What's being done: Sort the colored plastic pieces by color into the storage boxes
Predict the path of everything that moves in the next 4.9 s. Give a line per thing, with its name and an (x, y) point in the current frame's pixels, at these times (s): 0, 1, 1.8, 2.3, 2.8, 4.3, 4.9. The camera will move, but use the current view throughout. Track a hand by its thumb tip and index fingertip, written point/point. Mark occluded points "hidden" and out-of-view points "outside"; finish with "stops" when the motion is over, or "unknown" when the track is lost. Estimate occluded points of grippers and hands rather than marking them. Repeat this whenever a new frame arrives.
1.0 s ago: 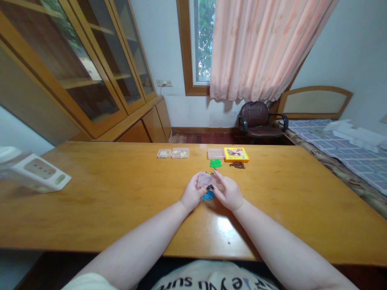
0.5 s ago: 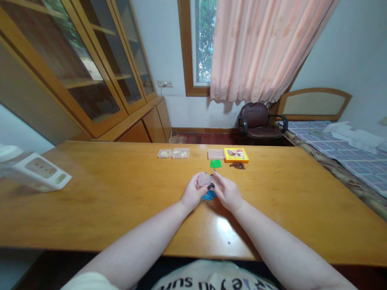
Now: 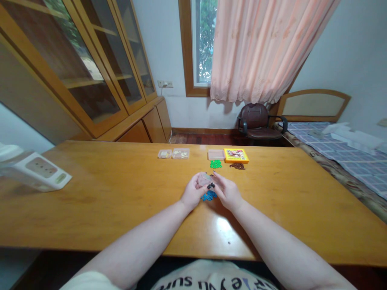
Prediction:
clear plastic hinged box: (206, 180) (206, 179) (211, 182) (218, 184) (206, 175) stops
left hand: (210, 186)/(206, 175) (209, 183)/(204, 174) (205, 182)/(203, 168) (209, 193)/(210, 190) (202, 183)/(201, 183) (199, 195)/(202, 195) (198, 193)/(200, 195)
right hand: (213, 186)/(212, 173) (212, 186)/(212, 168) (225, 170)/(221, 167) (228, 167)/(222, 169) (221, 174)/(220, 170) (221, 191)/(219, 191) (219, 191)/(215, 192)

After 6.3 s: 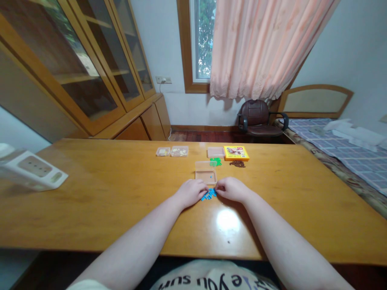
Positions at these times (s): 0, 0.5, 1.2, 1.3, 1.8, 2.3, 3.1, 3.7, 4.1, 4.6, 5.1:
left hand: (206, 192)/(208, 192) (197, 178)/(199, 175) (201, 191)/(203, 192) (200, 192)/(203, 192) (200, 191)/(202, 192) (200, 191)/(202, 192) (198, 195)/(200, 194) (197, 193)/(197, 194) (198, 193)/(197, 194) (198, 193)/(197, 194) (199, 195)/(199, 196)
right hand: (218, 191)/(216, 193) (218, 191)/(217, 193) (216, 187)/(214, 188) (217, 189)/(214, 190) (216, 190)/(215, 192) (216, 185)/(213, 185) (217, 191)/(213, 191) (216, 189)/(215, 191) (215, 186)/(215, 188) (215, 186)/(212, 186) (216, 191)/(210, 191)

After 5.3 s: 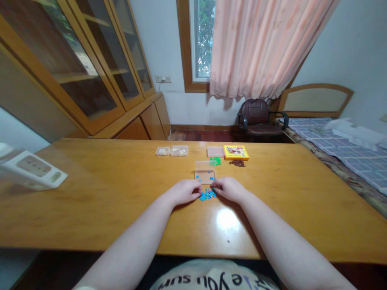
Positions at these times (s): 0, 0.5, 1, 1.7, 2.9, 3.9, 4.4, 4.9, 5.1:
left hand: (199, 194)/(200, 195) (199, 194)/(201, 194) (200, 184)/(201, 184) (202, 193)/(203, 194) (205, 190)/(205, 190) (203, 190)/(203, 191) (202, 189)/(202, 191) (202, 179)/(203, 179) (202, 185)/(205, 183)
right hand: (215, 189)/(211, 189) (215, 181)/(213, 181) (212, 190)/(208, 190) (212, 190)/(209, 191) (214, 180)/(212, 180) (214, 190)/(212, 191) (214, 183)/(213, 183) (213, 185)/(210, 186) (215, 192)/(214, 193)

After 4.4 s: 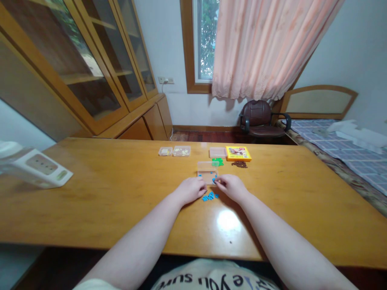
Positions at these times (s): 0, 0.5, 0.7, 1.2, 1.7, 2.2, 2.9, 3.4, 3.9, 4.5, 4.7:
left hand: (205, 190)/(204, 191) (205, 180)/(206, 180) (205, 185)/(207, 184) (206, 193)/(207, 191) (202, 194)/(200, 192) (200, 194)/(200, 191) (199, 190)/(199, 190) (203, 191)/(203, 189) (201, 193)/(202, 193) stops
right hand: (216, 183)/(215, 184) (216, 186)/(213, 187) (218, 193)/(217, 193) (218, 192)/(217, 192) stops

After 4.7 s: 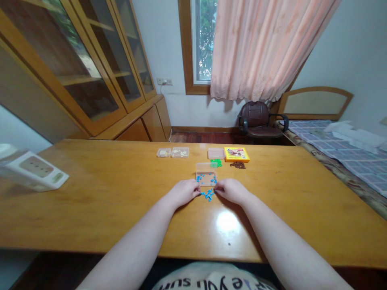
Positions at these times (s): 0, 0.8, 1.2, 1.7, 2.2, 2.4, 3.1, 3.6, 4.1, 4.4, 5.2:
left hand: (199, 193)/(198, 194) (199, 192)/(198, 193) (200, 193)/(198, 193) (199, 182)/(199, 181) (202, 188)/(203, 187) (202, 188)/(203, 188) (202, 188)/(202, 189) (202, 189)/(203, 188) (202, 191)/(204, 191) (201, 194)/(205, 194) (201, 187)/(202, 187)
right hand: (217, 191)/(216, 192) (220, 179)/(218, 179) (227, 171)/(226, 174) (218, 184)/(219, 185) (238, 182)/(236, 182) (238, 182)/(236, 182) (238, 182)/(237, 181) (234, 181)/(235, 183) (217, 183)/(214, 178) (216, 191)/(211, 192) (216, 190)/(217, 193)

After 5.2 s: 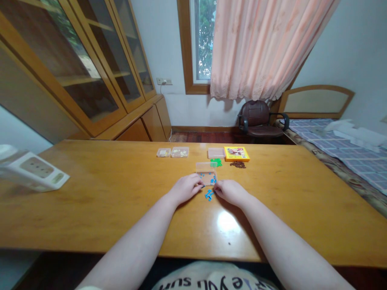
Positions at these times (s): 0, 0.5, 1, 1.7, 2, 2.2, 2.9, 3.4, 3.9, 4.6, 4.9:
left hand: (201, 186)/(202, 187) (206, 193)/(207, 192) (205, 193)/(205, 194) (204, 195)/(206, 195) (204, 196)/(204, 196) (204, 196)/(204, 197) (199, 180)/(201, 178) (205, 194)/(208, 194) (202, 192)/(203, 192) (201, 180)/(202, 177) (207, 196)/(208, 194)
right hand: (216, 190)/(217, 193) (214, 185)/(214, 187) (216, 190)/(212, 190) (214, 192)/(210, 193) (213, 190)/(211, 192) (216, 183)/(213, 181) (217, 191)/(213, 191) (217, 194)/(213, 194) (215, 190)/(215, 192) (216, 191)/(215, 191) (217, 191)/(216, 194)

